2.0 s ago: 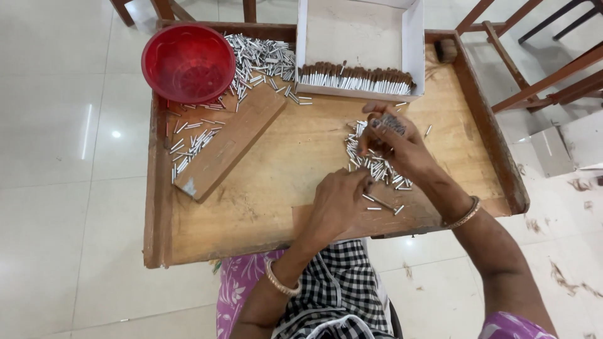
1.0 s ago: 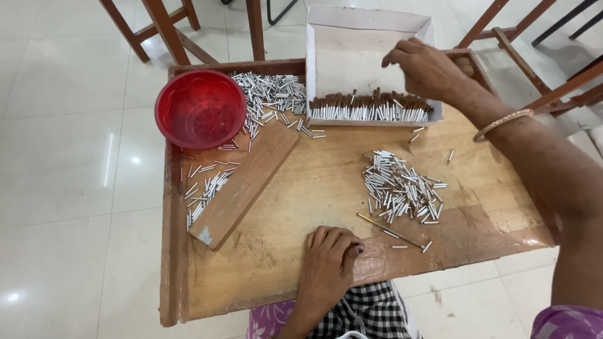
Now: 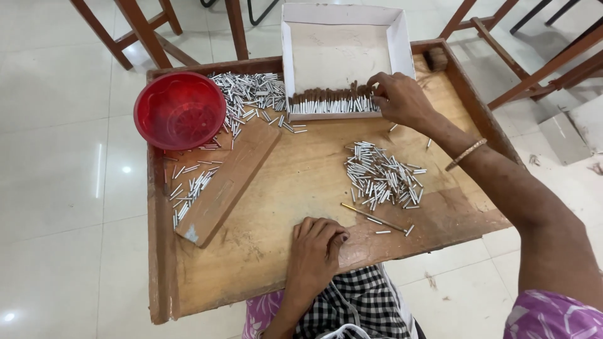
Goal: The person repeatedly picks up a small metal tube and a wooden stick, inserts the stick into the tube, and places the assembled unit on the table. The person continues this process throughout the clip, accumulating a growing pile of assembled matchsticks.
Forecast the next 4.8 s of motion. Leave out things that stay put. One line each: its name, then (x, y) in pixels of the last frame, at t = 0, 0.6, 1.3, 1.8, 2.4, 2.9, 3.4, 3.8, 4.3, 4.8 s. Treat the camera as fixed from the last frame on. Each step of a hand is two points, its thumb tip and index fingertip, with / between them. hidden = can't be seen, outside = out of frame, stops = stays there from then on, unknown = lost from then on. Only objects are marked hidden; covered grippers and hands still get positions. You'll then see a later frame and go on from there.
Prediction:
thin wooden stick with yellow tip: (373, 218) (373, 218) (383, 224) (390, 229) (379, 238) (369, 247) (372, 259) (372, 259) hidden hidden
small metal tube with bristles: (383, 232) (383, 232) (383, 232) (383, 232) (350, 251) (329, 250) (340, 256) (346, 260) (376, 268) (362, 259)
left hand: (345, 237)/(343, 234) (346, 234)/(343, 232) (352, 234)/(333, 203) (370, 245)/(366, 232) (344, 250)/(350, 243) (324, 249)/(327, 246) (349, 254)/(345, 251) (355, 256)/(350, 252) (366, 268)/(367, 260) (364, 260)/(364, 254)
right hand: (376, 100)/(372, 87) (358, 75)/(350, 75) (396, 194)/(396, 187) (396, 230)/(391, 224) (381, 236)/(389, 224) (382, 250)/(376, 247) (382, 257)/(376, 254) (382, 257)/(376, 255) (380, 259)/(371, 250) (394, 262)/(379, 247)

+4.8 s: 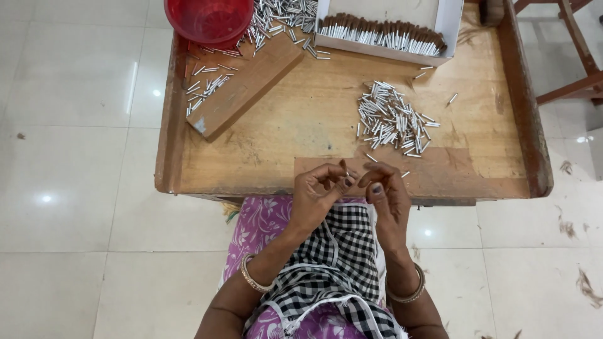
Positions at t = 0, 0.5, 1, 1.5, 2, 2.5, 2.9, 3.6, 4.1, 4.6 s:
thin wooden stick with yellow tip: hidden hidden (402, 161) (398, 194) (361, 185) (378, 194) (392, 202) (360, 167) (364, 184) (363, 187)
small metal tube with bristles: (348, 173) (357, 179) (302, 149) (304, 155) stops
small metal tube with bristles: (405, 174) (405, 174) (395, 168) (366, 183) (333, 174) (350, 182) (352, 189) (322, 174) (304, 164) (304, 164)
small metal tube with bristles: (371, 157) (371, 157) (371, 157) (371, 157) (371, 157) (371, 157) (371, 157) (352, 169) (338, 170) (345, 178)
left hand: (351, 182)/(353, 177) (350, 184)/(353, 175) (304, 156)/(303, 142) (353, 181)/(356, 180) (342, 177)/(340, 174) (349, 188)/(353, 178) (350, 196)/(353, 188) (336, 174)/(340, 161) (342, 172)/(341, 170) (352, 180)/(350, 178)
right hand: (377, 182)/(367, 168) (367, 179)/(363, 175) (406, 174)/(404, 161) (370, 183)/(378, 177) (371, 188)/(362, 183) (363, 187)/(363, 176) (364, 184)/(360, 182) (372, 170)/(367, 161) (371, 186)/(365, 179) (370, 191)/(362, 183)

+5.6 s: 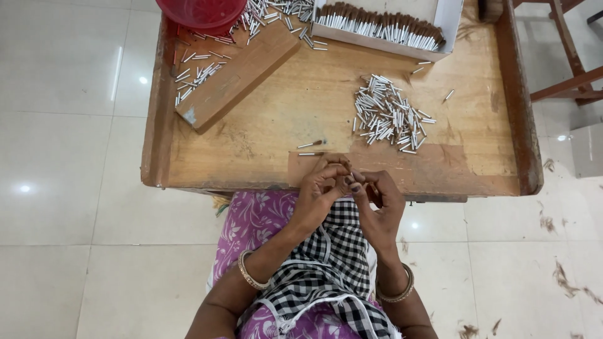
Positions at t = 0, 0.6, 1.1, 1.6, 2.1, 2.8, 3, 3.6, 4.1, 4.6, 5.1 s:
thin wooden stick with yellow tip: hidden (360, 134) (392, 194) (362, 177) (363, 179) (364, 182) (372, 185) (396, 194) (355, 124) (410, 159) (374, 162)
small metal tube with bristles: (351, 175) (325, 172) hidden hidden hidden (307, 163) (307, 163) (307, 163) hidden hidden hidden
small metal tube with bristles: hidden hidden (373, 177) (338, 165) (348, 169) (342, 169) (345, 179) (349, 184) (307, 158) hidden hidden
small metal tube with bristles: hidden hidden hidden hidden hidden hidden hidden hidden hidden (378, 162) (353, 151)
left hand: (352, 180)/(356, 180) (328, 174)/(329, 163) (364, 173)/(368, 170) (346, 169)/(345, 165) (344, 176)/(348, 165) (345, 175)/(350, 176) (346, 182)/(351, 183) (343, 188)/(346, 184) (299, 163)/(300, 156) (365, 157)/(372, 154) (358, 155)/(358, 150)
right hand: (360, 181)/(362, 174) (363, 143)/(369, 135) (385, 181)/(392, 167) (374, 179)/(364, 173) (365, 173)/(364, 166) (367, 180)/(365, 168) (349, 183)/(354, 188) (354, 183)/(352, 183) (357, 128)/(360, 119) (378, 159)/(390, 144) (386, 167)/(378, 163)

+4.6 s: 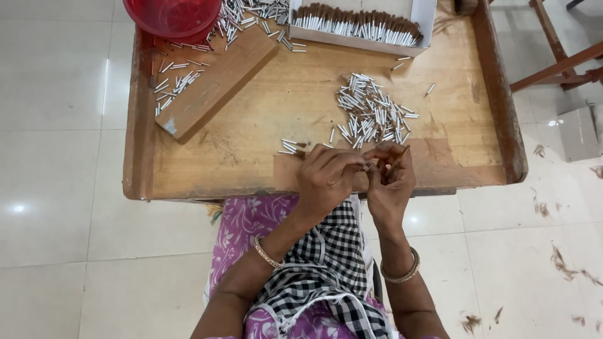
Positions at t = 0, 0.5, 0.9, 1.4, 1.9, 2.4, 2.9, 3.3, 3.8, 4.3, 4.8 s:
thin wooden stick with yellow tip: (398, 160) (363, 165) (360, 161) (410, 178) (388, 175) (367, 173) (346, 171) (360, 173) (380, 176) (344, 152) (347, 161)
small metal tube with bristles: (367, 165) (342, 154) (343, 149) (366, 161) (341, 163) hidden hidden hidden hidden hidden hidden
small metal tube with bristles: hidden hidden hidden hidden hidden (336, 159) (323, 162) (333, 164) (338, 171) (303, 150) hidden
left hand: (354, 160)/(359, 157) (347, 158)/(347, 154) (349, 153)/(349, 148) (361, 172)/(370, 157) (337, 170)/(342, 163) (324, 162)/(326, 155) (329, 163)/(328, 161) (331, 171)/(333, 163) (338, 183)/(340, 171) (291, 154)/(301, 143) (332, 171)/(336, 164)
right hand: (366, 161)/(377, 146) (374, 169)/(366, 165) (370, 169)/(366, 162) (374, 158)/(374, 159) (346, 169)/(348, 169) (341, 159)/(339, 156) (357, 175)/(350, 171) (353, 173)/(350, 166) (356, 171)/(349, 165) (335, 154)/(342, 151) (351, 166)/(348, 156)

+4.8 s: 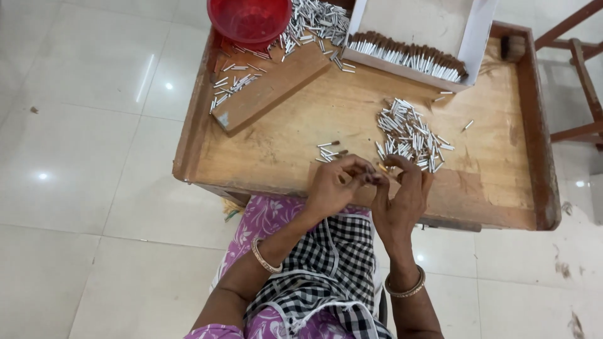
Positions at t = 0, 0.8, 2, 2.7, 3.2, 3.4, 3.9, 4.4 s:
thin wooden stick with yellow tip: (384, 169) (375, 177) (362, 175) (376, 178) (382, 181) (393, 185) (428, 197) (357, 203)
small metal tube with bristles: (370, 176) (354, 160) (331, 144) hidden hidden hidden hidden hidden
small metal tube with bristles: (352, 191) (352, 191) (356, 181) (351, 163) (366, 170) (363, 165) (383, 183) (336, 173)
left hand: (366, 177)/(370, 171) (354, 166)/(357, 159) (334, 149)/(337, 133) (358, 171)/(358, 162) (372, 173)/(372, 175) (363, 172)/(365, 163) (368, 186)/(383, 176) (344, 181)/(350, 181)
right hand: (387, 175)/(386, 165) (381, 180)/(379, 174) (369, 182)/(364, 174) (390, 190)/(378, 182) (390, 191)/(380, 179) (383, 183)/(379, 182) (397, 180)/(393, 184) (358, 189)/(358, 189)

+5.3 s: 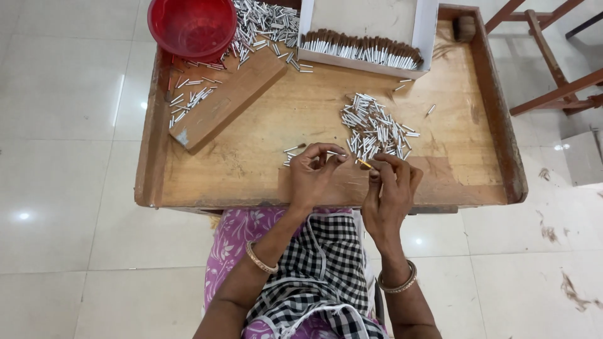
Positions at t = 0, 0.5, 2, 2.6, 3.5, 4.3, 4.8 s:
thin wooden stick with yellow tip: (368, 166) (362, 175) (356, 193) hidden hidden (359, 176) hidden
small metal tube with bristles: (334, 153) (342, 165) (330, 167) (343, 178) hidden hidden hidden
small metal tube with bristles: hidden hidden hidden hidden (355, 169) (340, 168) (347, 177)
left hand: (343, 156)/(342, 153) (350, 168)/(351, 165) (332, 173)/(339, 172) (339, 186)/(342, 177) (351, 174)/(346, 165) (346, 170)/(346, 167) (345, 184)/(346, 176)
right hand: (373, 168)/(371, 159) (370, 178)/(364, 171) (352, 183)/(346, 183) (352, 170)/(349, 169) (359, 170)/(355, 164) (370, 180)/(363, 176) (353, 178)/(351, 174)

